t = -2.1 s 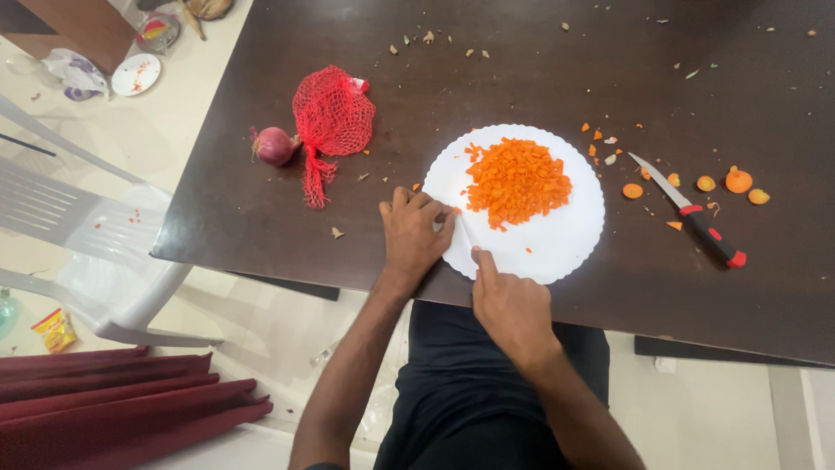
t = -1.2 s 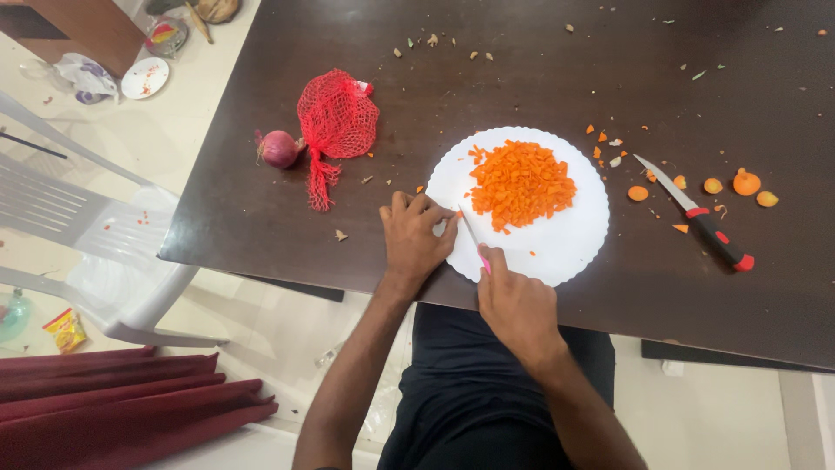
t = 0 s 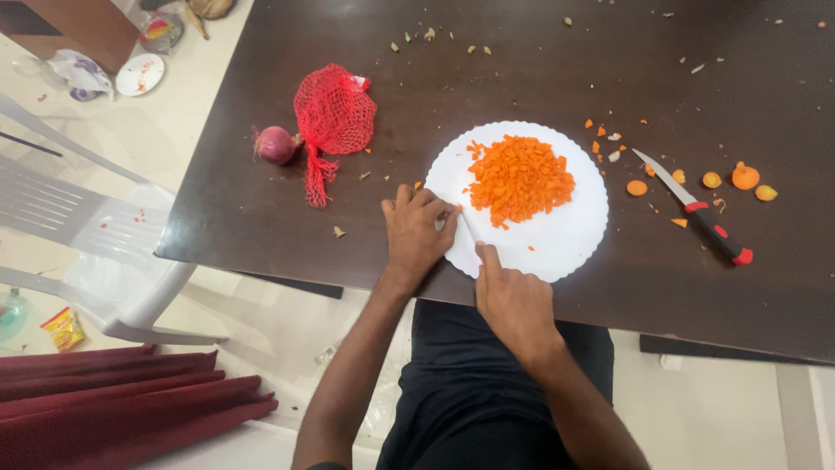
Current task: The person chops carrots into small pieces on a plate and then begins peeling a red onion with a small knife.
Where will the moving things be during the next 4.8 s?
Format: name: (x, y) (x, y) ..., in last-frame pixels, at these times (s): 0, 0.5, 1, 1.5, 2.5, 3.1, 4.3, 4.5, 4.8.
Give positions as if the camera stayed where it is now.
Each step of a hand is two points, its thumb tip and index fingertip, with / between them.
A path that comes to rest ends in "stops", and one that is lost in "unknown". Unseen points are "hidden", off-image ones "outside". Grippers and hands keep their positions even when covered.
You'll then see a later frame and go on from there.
right hand: (481, 269)/(484, 250) (490, 266)/(494, 245) (483, 269)/(488, 247) (478, 269)/(478, 246) (490, 262)/(496, 241) (480, 268)/(484, 248) (473, 261)/(478, 242) (469, 259)/(474, 239) (470, 255)/(474, 231)

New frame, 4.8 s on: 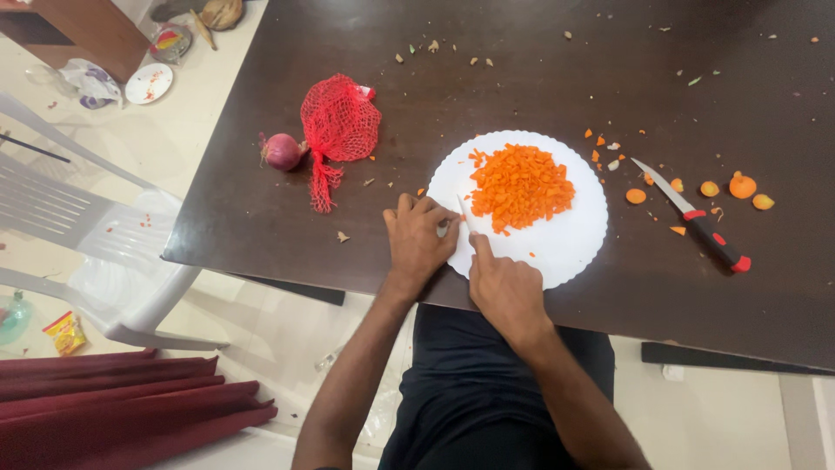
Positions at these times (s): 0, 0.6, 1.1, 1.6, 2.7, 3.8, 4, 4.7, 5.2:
small pink-handled knife: (474, 235) (482, 254) (485, 247) (479, 248) (485, 252) stops
right hand: (473, 260)/(477, 236) (485, 278)/(486, 257) (488, 271)/(491, 250) (481, 272)/(484, 248) (489, 275)/(493, 256) (480, 283)/(482, 261) (489, 276)/(492, 257) stops

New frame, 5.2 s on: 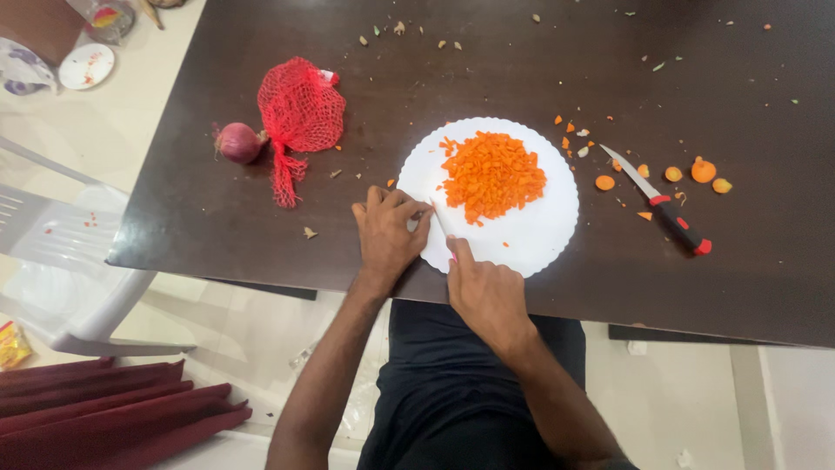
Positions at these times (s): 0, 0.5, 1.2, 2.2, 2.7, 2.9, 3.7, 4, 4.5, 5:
right hand: (451, 263)/(452, 243) (454, 268)/(454, 242) (465, 268)/(467, 245) (448, 255)/(450, 234) (466, 263)/(469, 241) (459, 263)/(461, 242) (446, 260)/(448, 237) (452, 265)/(454, 242) (458, 263)/(461, 241) (451, 265)/(452, 242)

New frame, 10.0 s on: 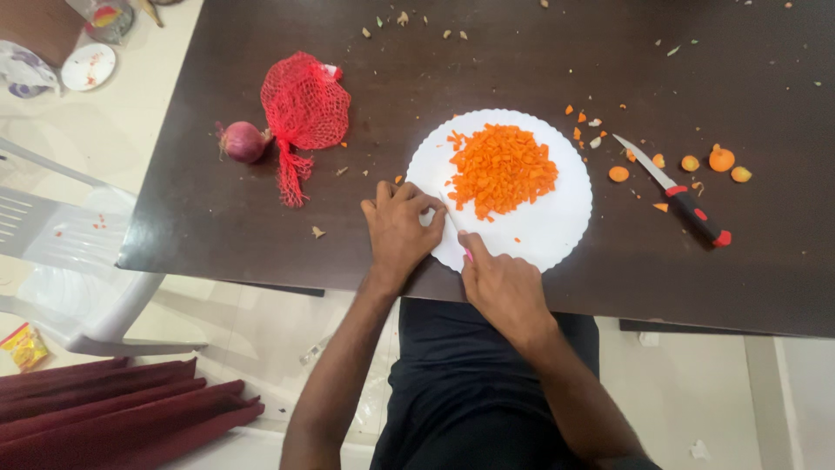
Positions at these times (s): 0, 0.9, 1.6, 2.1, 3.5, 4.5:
small pink-handled knife: (462, 236) (470, 242) (469, 242) (470, 240) (490, 228) (522, 228)
left hand: (442, 210)/(439, 211) (439, 212)/(436, 207) (439, 212)/(435, 207) (437, 211)/(435, 206) (433, 199)/(439, 187) (463, 145)/(465, 139)
right hand: (465, 259)/(464, 237) (475, 265)/(473, 238) (474, 265)/(474, 239) (475, 263)/(474, 238) (497, 249)/(495, 224) (552, 234)/(546, 220)

